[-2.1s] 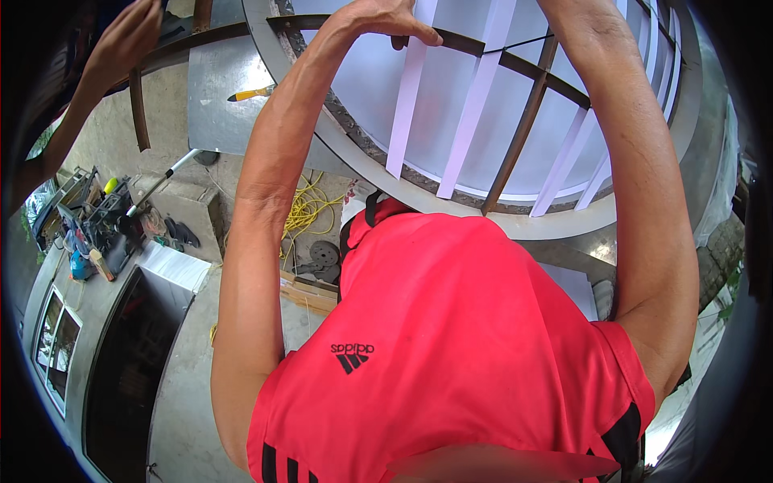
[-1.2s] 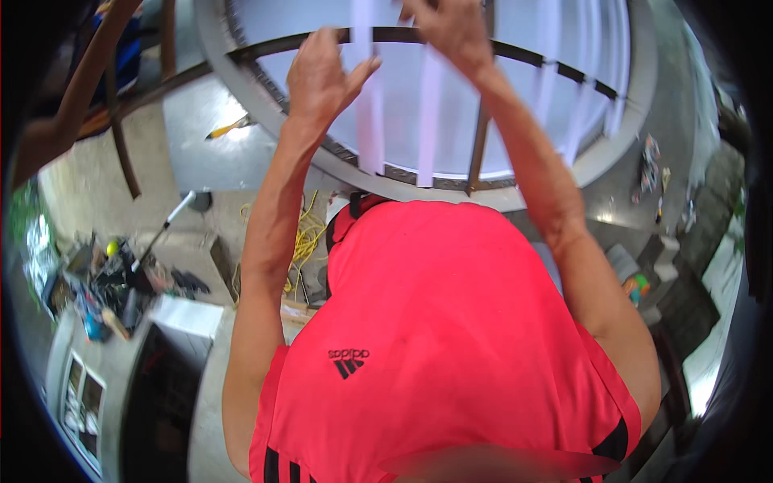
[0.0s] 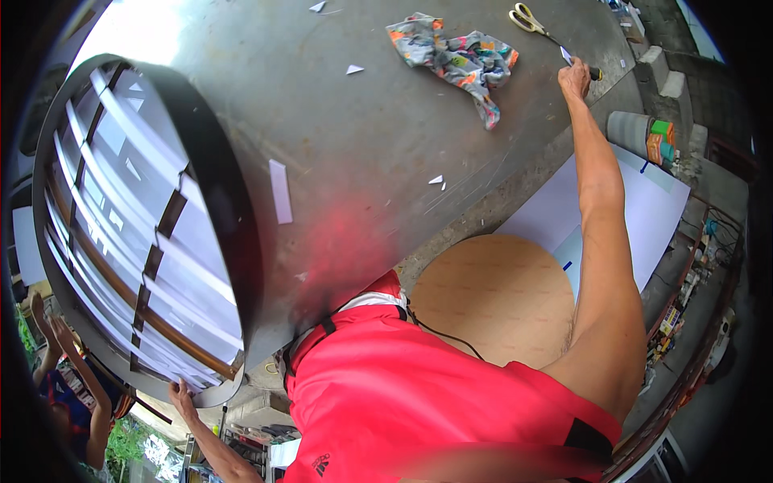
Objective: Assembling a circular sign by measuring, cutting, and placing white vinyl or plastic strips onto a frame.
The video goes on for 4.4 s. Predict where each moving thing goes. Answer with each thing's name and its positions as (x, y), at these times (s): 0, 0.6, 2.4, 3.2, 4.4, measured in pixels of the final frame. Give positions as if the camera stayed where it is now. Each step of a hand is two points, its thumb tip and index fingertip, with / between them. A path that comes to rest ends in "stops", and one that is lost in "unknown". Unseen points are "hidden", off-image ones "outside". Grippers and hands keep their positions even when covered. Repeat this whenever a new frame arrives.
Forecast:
long white plastic strip: (103, 302) (107, 331) (137, 363) (152, 362) (123, 341)
scissors with cream handles: (536, 27) (521, 55) (233, 413) (256, 406) (363, 253)
left hand: (179, 376)/(179, 377) (179, 383)/(180, 385) (204, 396)/(210, 388) (228, 400)/(234, 393) (200, 389)/(200, 377)
right hand: (567, 64)/(573, 57) (510, 54)/(520, 44) (233, 426)/(239, 412) (247, 420)/(256, 410) (357, 259)/(365, 255)

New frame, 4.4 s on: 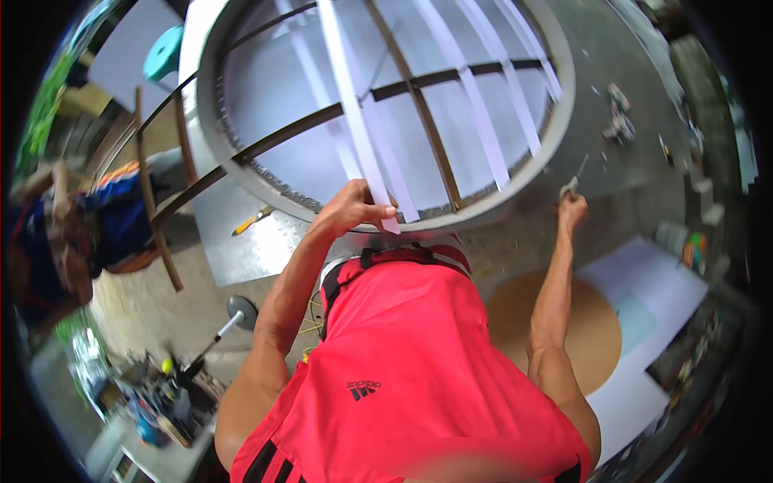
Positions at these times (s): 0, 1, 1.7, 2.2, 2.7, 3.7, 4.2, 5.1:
long white plastic strip: (345, 87) (310, 83) (316, 95) (329, 131) (326, 124) (308, 80) stops
left hand: (394, 207)/(392, 200) (373, 209)/(356, 202) (364, 175)/(350, 168) (366, 175)/(352, 168) (358, 180)/(347, 171) (360, 182)/(343, 176) stops
right hand: (564, 186)/(564, 189) (332, 135)/(338, 139) (338, 138)/(341, 143) (339, 143)/(337, 129) (338, 150)/(338, 135) (321, 118)/(322, 126) stops

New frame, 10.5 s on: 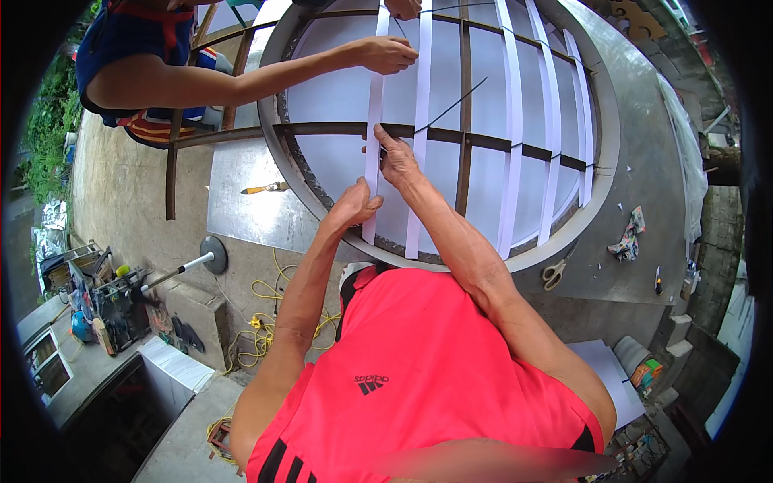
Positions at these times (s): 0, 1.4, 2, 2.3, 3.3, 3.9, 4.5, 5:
long white plastic strip: (376, 89) (375, 86) (370, 160) (369, 159) (375, 89) (374, 87) (373, 77) (373, 88)
left hand: (379, 200)/(364, 190) (363, 107)/(352, 95) (381, 112)/(370, 116) (379, 114)/(364, 120) (381, 117)/(369, 115) (384, 116)/(371, 114) (383, 115)/(369, 114) (379, 101)/(364, 97)
right hand: (378, 124)/(371, 130) (375, 122)/(370, 129) (373, 134)/(368, 143) (371, 187)/(371, 193) (391, 233)/(391, 228) (455, 223)/(453, 221) (461, 222)/(458, 219) (462, 221)/(457, 218)

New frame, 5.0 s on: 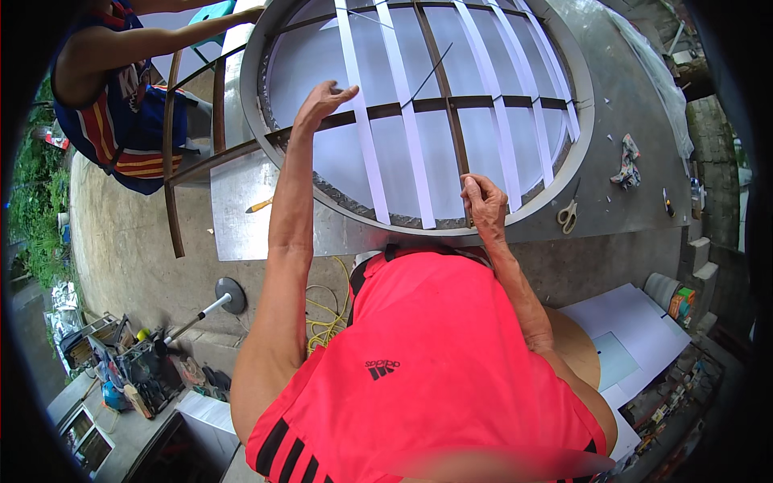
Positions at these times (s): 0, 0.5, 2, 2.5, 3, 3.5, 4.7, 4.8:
long white plastic strip: (351, 69) (351, 69) (352, 77) (352, 74) (354, 79) (354, 80) (356, 85) (356, 87)
left hand: (359, 91)/(343, 94) (389, 146)/(363, 161) (357, 114)/(364, 118) (358, 109)/(371, 112) (360, 110)/(369, 115) (356, 112)/(362, 119) (353, 113)/(350, 130) (353, 113)/(351, 130)
right hand: (468, 179)/(462, 179) (463, 181)/(456, 182) (384, 131)/(361, 107) (379, 125)/(362, 108) (392, 133)/(377, 121) (497, 172)/(489, 162) (532, 164)/(528, 156) (532, 164)/(528, 156)

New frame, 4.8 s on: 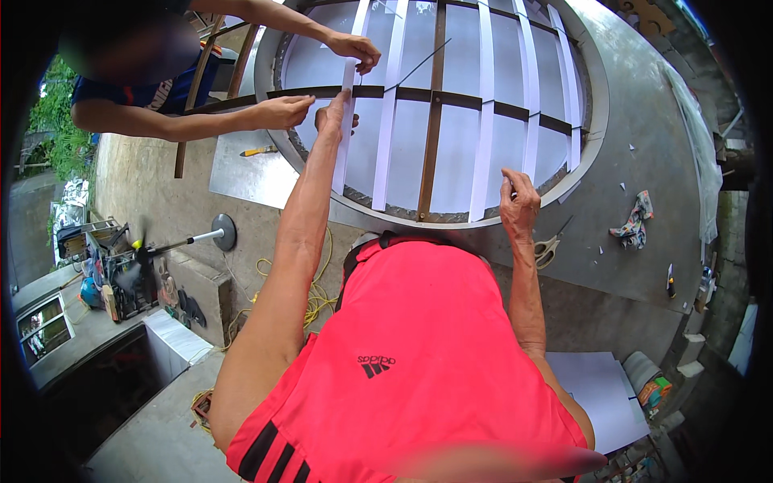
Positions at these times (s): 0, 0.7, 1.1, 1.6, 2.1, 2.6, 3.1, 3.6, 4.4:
long white plastic strip: (350, 65) (351, 65) (354, 55) (353, 50) (356, 49) (355, 48) (356, 39) (348, 48) (354, 58)
left hand: (350, 89)/(348, 106) (349, 90)/(352, 109) (348, 90)/(353, 110) (345, 92)/(354, 117) (345, 93)/(355, 119) (363, 110)/(356, 121) (359, 112)/(353, 121) (352, 113)/(347, 121) (363, 116)/(358, 119)

